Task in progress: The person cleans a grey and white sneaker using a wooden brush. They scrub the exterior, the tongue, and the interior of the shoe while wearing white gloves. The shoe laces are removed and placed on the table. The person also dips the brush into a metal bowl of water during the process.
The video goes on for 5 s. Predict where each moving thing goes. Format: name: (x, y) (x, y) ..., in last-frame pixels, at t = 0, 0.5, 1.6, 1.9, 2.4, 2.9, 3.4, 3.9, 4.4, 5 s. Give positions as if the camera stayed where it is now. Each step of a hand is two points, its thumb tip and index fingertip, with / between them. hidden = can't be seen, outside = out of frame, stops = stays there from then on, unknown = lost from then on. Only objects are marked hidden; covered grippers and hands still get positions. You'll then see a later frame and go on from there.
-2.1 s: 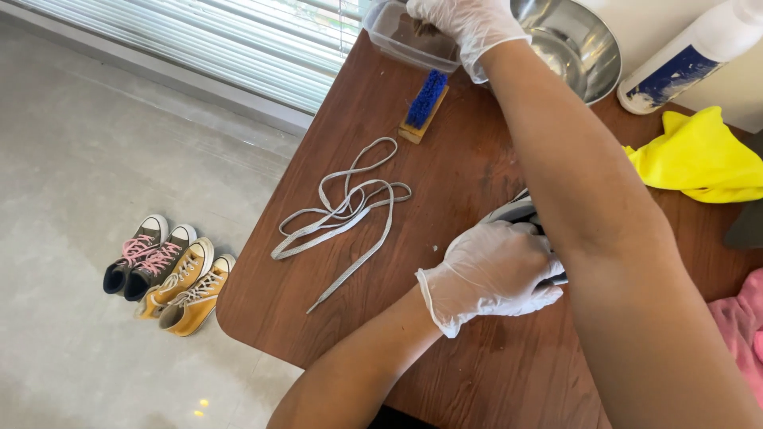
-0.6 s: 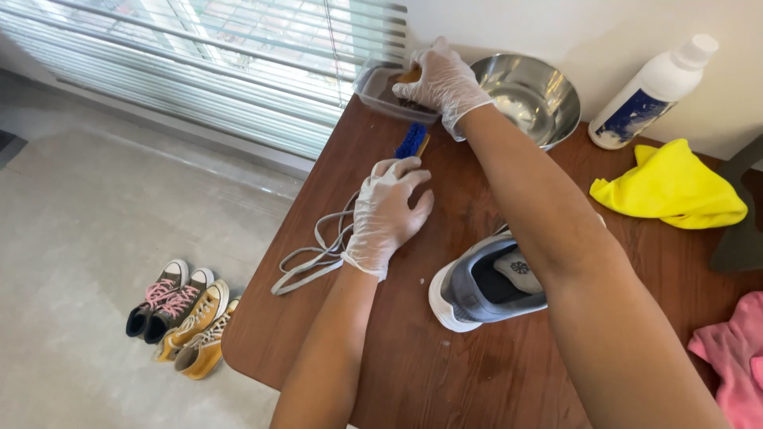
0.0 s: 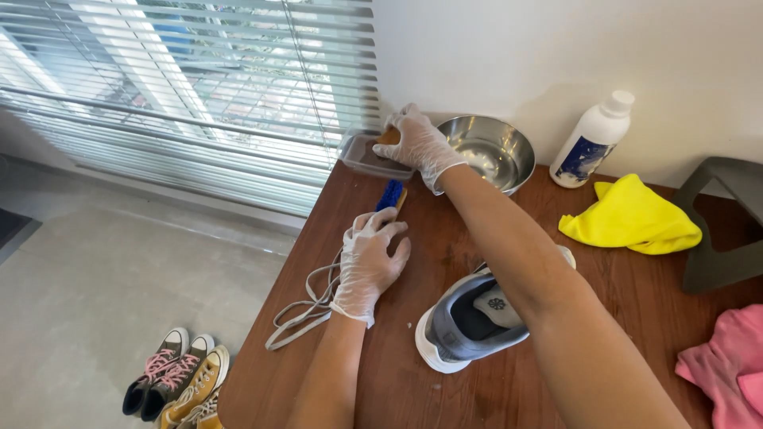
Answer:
grey and white sneaker: (489, 310) (489, 310) (503, 280) (501, 285) (501, 287) (496, 278) (494, 274) (505, 267) (497, 282) (517, 265)
wooden brush with brown bristles: (390, 137) (389, 124) (609, 233) (591, 249) (579, 268) (542, 295) (536, 268) (494, 334) (539, 270) (502, 318)
left hand: (405, 242)/(404, 229) (405, 242)/(403, 228) (504, 354)/(480, 316) (522, 348)/(515, 290) (503, 326)/(492, 310) (499, 277)/(501, 278) (491, 277)/(496, 281) (495, 278)/(506, 272) (491, 269)/(508, 262) (520, 287)/(528, 262)
right hand: (375, 151)/(388, 131) (380, 107)/(393, 113) (675, 224)/(606, 203) (624, 237)/(605, 225) (590, 260)/(574, 241) (511, 322)/(551, 282) (498, 306)/(535, 289) (482, 358)/(500, 321) (518, 294)/(543, 251) (488, 364)/(512, 299)

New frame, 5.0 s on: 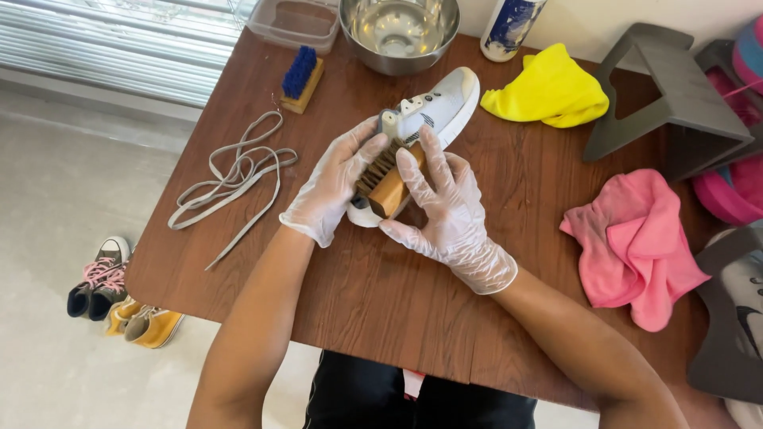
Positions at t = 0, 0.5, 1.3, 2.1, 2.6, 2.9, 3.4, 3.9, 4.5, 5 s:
grey and white sneaker: (414, 129) (403, 154) (415, 153) (418, 161) (415, 160) (416, 170) (434, 164) (409, 180) (427, 172) (426, 180)
wooden brush with brown bristles: (391, 179) (429, 146) (381, 231) (467, 142) (419, 199) (465, 136) (381, 238) (430, 176) (393, 243) (459, 189)
left hand: (398, 137)/(416, 117) (398, 141)/(423, 138) (388, 123)/(428, 133) (405, 158)/(412, 138) (388, 150)/(424, 141) (372, 156)/(409, 148) (367, 164)/(401, 153) (368, 158)/(421, 148) (371, 160)/(431, 132) (421, 195)/(433, 175)
right hand: (379, 224)/(399, 157) (409, 192)/(446, 126) (383, 248)/(403, 184) (435, 178)/(480, 116) (404, 227)/(435, 158) (428, 179)/(473, 113) (382, 257)/(398, 190) (415, 206)/(448, 140) (392, 269)/(416, 193) (432, 229)/(472, 160)

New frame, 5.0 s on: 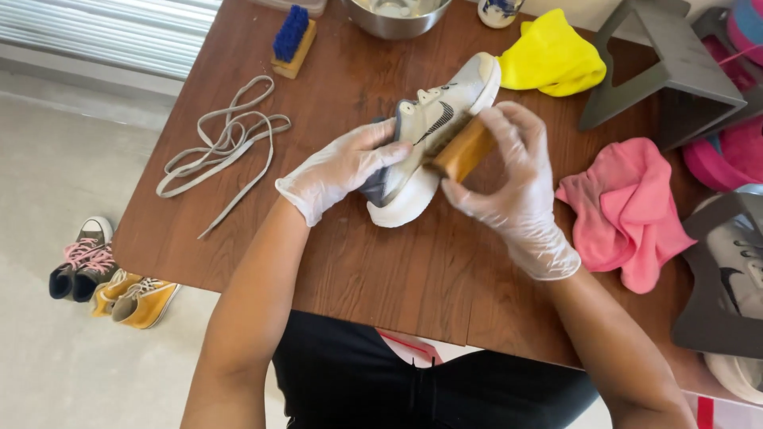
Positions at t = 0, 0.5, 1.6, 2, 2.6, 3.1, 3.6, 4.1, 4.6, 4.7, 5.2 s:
grey and white sneaker: (429, 139) (426, 137) (433, 132) (431, 134) (437, 122) (436, 133) (439, 126) (430, 131) (424, 137) (420, 141) (407, 165)
wooden brush with brown bristles: (463, 149) (441, 184) (402, 225) (455, 157) (425, 181) (464, 159) (405, 228) (443, 155) (474, 97) (461, 110) (467, 118)
left hand: (425, 154)/(435, 136) (427, 138)/(437, 123) (423, 148)/(443, 144) (425, 147)/(447, 141) (437, 135)/(447, 127) (432, 141)/(445, 128) (417, 137)/(440, 130) (414, 135)/(438, 133) (408, 124)/(433, 133) (409, 116)/(431, 130) (395, 134)/(406, 166)
right hand: (434, 192)/(476, 118) (424, 224)/(455, 147) (398, 241)/(413, 212) (421, 200)/(462, 157) (403, 240)/(421, 188) (442, 205)/(477, 143) (400, 258)/(415, 216) (424, 188)/(454, 140) (445, 137)/(485, 83) (425, 168)/(460, 108) (444, 151)/(493, 90)

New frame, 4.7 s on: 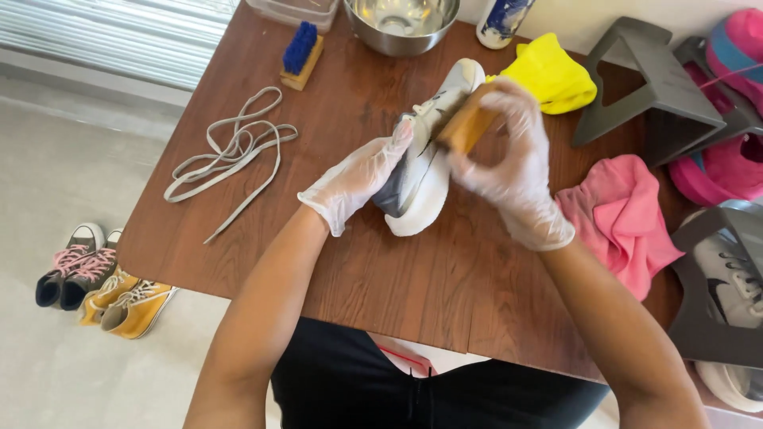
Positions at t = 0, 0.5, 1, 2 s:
grey and white sneaker: (427, 149) (413, 172) (435, 167) (409, 146)
wooden brush with brown bristles: (466, 120) (471, 128) (434, 228) (451, 131)
left hand: (418, 125)/(436, 139) (403, 141)/(412, 173) (415, 141)/(428, 166) (418, 103)/(401, 150)
right hand: (431, 175)/(465, 118) (449, 159)/(497, 102) (436, 253)/(452, 199) (439, 171)/(470, 109)

